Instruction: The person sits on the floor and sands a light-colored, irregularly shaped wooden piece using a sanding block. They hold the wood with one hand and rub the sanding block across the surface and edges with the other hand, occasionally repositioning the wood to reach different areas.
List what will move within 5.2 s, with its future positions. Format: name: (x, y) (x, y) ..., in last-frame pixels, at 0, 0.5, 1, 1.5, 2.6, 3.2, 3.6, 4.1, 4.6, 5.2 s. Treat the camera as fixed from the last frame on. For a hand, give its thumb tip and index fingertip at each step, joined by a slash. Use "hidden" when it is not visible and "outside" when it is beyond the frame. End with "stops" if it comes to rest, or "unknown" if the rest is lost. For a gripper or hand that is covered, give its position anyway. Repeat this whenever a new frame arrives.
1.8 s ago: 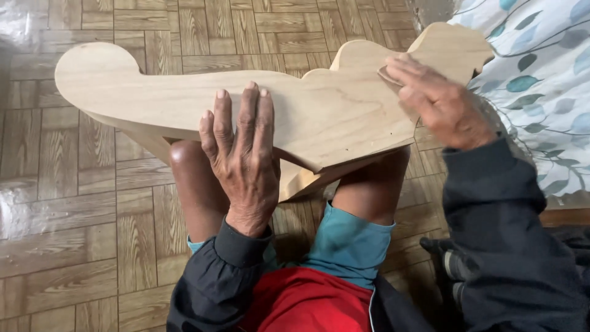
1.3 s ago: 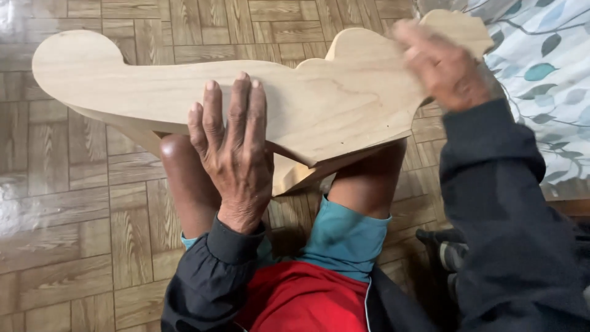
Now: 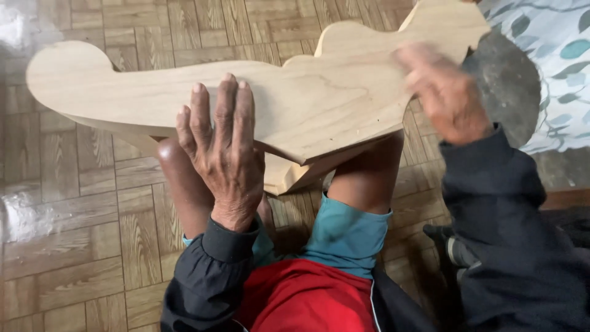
light-colored curved wooden piece: (293, 101) (288, 101) (290, 103) (289, 100) (285, 104) (286, 104) (288, 104) (284, 104) (287, 102) (296, 89)
small reddish-brown sanding block: hidden hidden (359, 127) (363, 122) (347, 141) (366, 119) (347, 144) (344, 140) (435, 103) (443, 132)
left hand: (229, 113)/(243, 82) (227, 116)/(242, 85) (224, 118)/(243, 84) (227, 115)/(242, 83) (227, 123)/(241, 84) (227, 124)/(241, 83) (228, 119)/(242, 84) (231, 112)/(240, 84) (233, 127)/(244, 84) (330, 152)/(366, 128)
right hand: (409, 80)/(396, 58) (380, 132)/(372, 102) (366, 155)/(353, 127) (371, 150)/(358, 124) (361, 157)/(349, 134) (375, 148)/(360, 128) (365, 157)/(350, 135) (366, 153)/(349, 131) (448, 121)/(431, 103) (460, 148)/(448, 121)

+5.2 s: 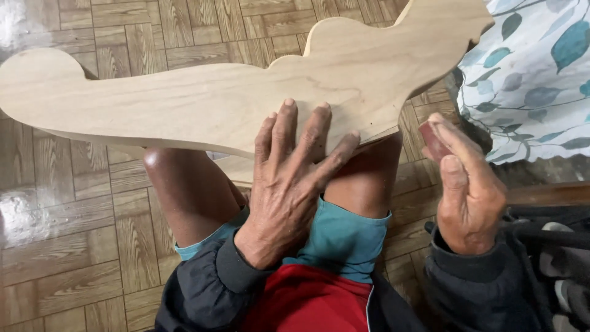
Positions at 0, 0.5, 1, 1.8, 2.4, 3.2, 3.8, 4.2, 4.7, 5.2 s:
light-colored curved wooden piece: (277, 98) (274, 104) (276, 109) (267, 112) (270, 111) (277, 106) (279, 103) (277, 104) (283, 101) (284, 103)
small reddish-brown sanding block: (434, 140) (408, 126) (297, 167) (134, 104) hidden hidden hidden hidden hidden (319, 135)
left hand: (315, 163)/(351, 137) (282, 165)/(265, 121) (109, 103)/(80, 98) (13, 90)/outside outside/(7, 72) outside/(3, 68) outside/(8, 61) outside/(11, 63) (1, 71)/(27, 57) (31, 39)/(24, 76)
right hand: (452, 158)/(440, 128) (414, 154)/(405, 123) (315, 195)/(300, 166) (107, 153)/(88, 116) (74, 149)/(36, 113) outside (25, 112)/(9, 87) (164, 139)/(126, 110) (144, 173)/(117, 140) (295, 181)/(277, 145)

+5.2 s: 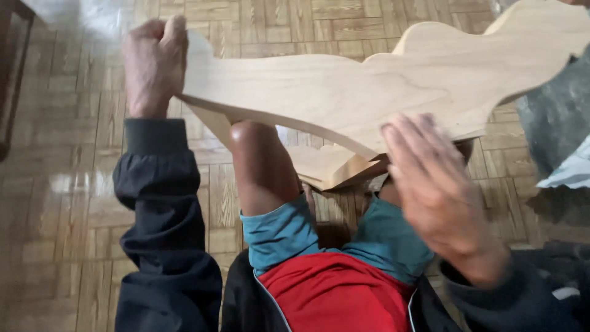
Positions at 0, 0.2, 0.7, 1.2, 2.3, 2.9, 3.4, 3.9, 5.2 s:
small reddish-brown sanding block: (422, 124) (391, 111) (430, 75) (424, 77) (254, 77) hidden hidden hidden hidden
left hand: (176, 21)/(168, 51) (179, 14)/(182, 36) (340, 127)/(309, 59) (285, 118)/(269, 67) (154, 53)/(174, 51) (136, 67)/(145, 44) (141, 53)/(177, 33) (136, 57)/(165, 47) (142, 57)/(164, 55)
right hand: (387, 164)/(380, 129) (371, 157)/(359, 120) (433, 97)/(428, 66) (431, 101)/(425, 70) (236, 121)/(217, 89) (399, 161)/(390, 123) (174, 103)/(176, 69) (445, 95)/(441, 73) (175, 62)/(169, 45)

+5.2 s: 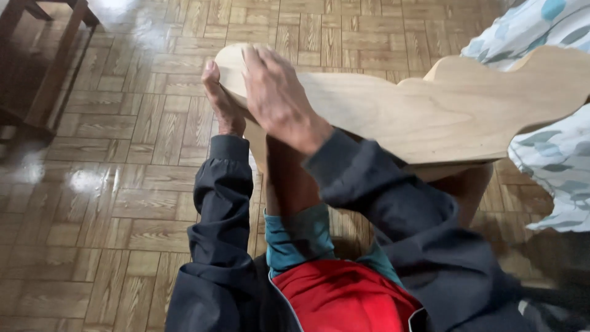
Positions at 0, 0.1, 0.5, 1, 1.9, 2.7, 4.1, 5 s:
light-colored curved wooden piece: (400, 114) (399, 114) (403, 117) (400, 117) (400, 117) (394, 120) (405, 118) (427, 115)
small reddish-brown sanding block: hidden hidden (343, 121) (219, 69) (355, 120) (290, 100) hidden hidden
left hand: (212, 67)/(227, 68) (209, 68)/(231, 62) (205, 75)/(219, 58) (204, 66)/(206, 50) (206, 77)/(202, 65) (213, 78)/(209, 68) (210, 81)/(227, 73) (209, 77)/(226, 66)
right hand: (244, 73)/(240, 59) (242, 78)/(237, 58) (343, 156)/(323, 125) (207, 112)/(192, 86) (364, 164)/(326, 142) (281, 139)/(259, 115) (202, 65)/(214, 80) (247, 36)/(250, 48)

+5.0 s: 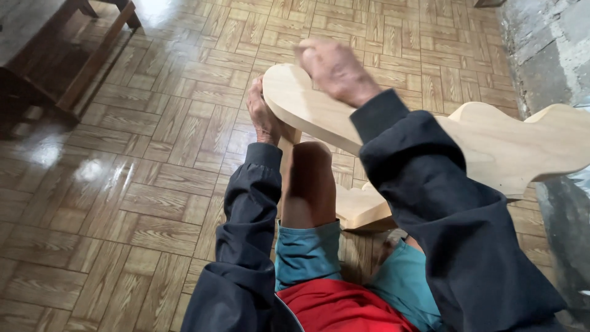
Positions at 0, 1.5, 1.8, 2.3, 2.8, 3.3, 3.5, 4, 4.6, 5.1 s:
light-colored curved wooden piece: (454, 146) (421, 148) (422, 144) (427, 145) (436, 141) (435, 140) (423, 145) (439, 143) (428, 143) (426, 146)
small reddish-brown sanding block: hidden hidden hidden (502, 143) (425, 120) (353, 99) hidden hidden hidden (435, 114)
left hand: (256, 85)/(271, 77) (253, 81)/(273, 77) (256, 81)/(277, 79) (268, 66)/(280, 55) (339, 94)/(329, 97) (333, 94)/(336, 86) (324, 80)/(309, 68) (322, 76)/(303, 76) (322, 76)/(303, 74) (321, 76)/(306, 71)
right hand: (306, 54)/(305, 64) (263, 84)/(274, 63) (271, 85)/(263, 72) (496, 162)/(496, 138) (376, 122)/(365, 107) (355, 108)/(348, 96) (398, 129)/(388, 118) (386, 121)/(377, 107) (431, 132)/(417, 113) (476, 129)/(435, 111)

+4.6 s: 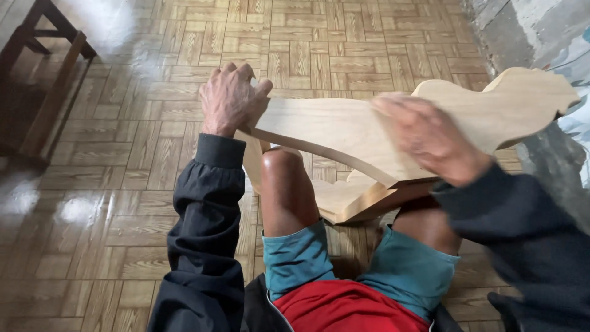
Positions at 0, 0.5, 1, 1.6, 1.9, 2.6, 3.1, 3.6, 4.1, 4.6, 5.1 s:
small reddish-brown sanding block: hidden (390, 103) (416, 116) (457, 136) (337, 148) (421, 161) (428, 159) (491, 122) (543, 92) hidden hidden
left hand: (269, 83)/(252, 84) (268, 83)/(255, 79) (267, 84)/(253, 81) (291, 86)/(282, 92) (315, 89)/(293, 116) (317, 90)/(295, 111) (319, 88)/(297, 114) (318, 90)/(294, 115) (316, 91)/(291, 118) (321, 90)/(295, 117) (322, 92)/(294, 120)
right hand: (385, 123)/(369, 106) (431, 111)/(388, 100) (443, 145)/(428, 120) (462, 162)/(447, 133) (354, 177)/(328, 152) (438, 195)/(416, 167) (443, 193)/(423, 165) (480, 148)/(458, 131) (546, 106)/(533, 89) (529, 91)/(513, 87) (522, 92)/(509, 87)

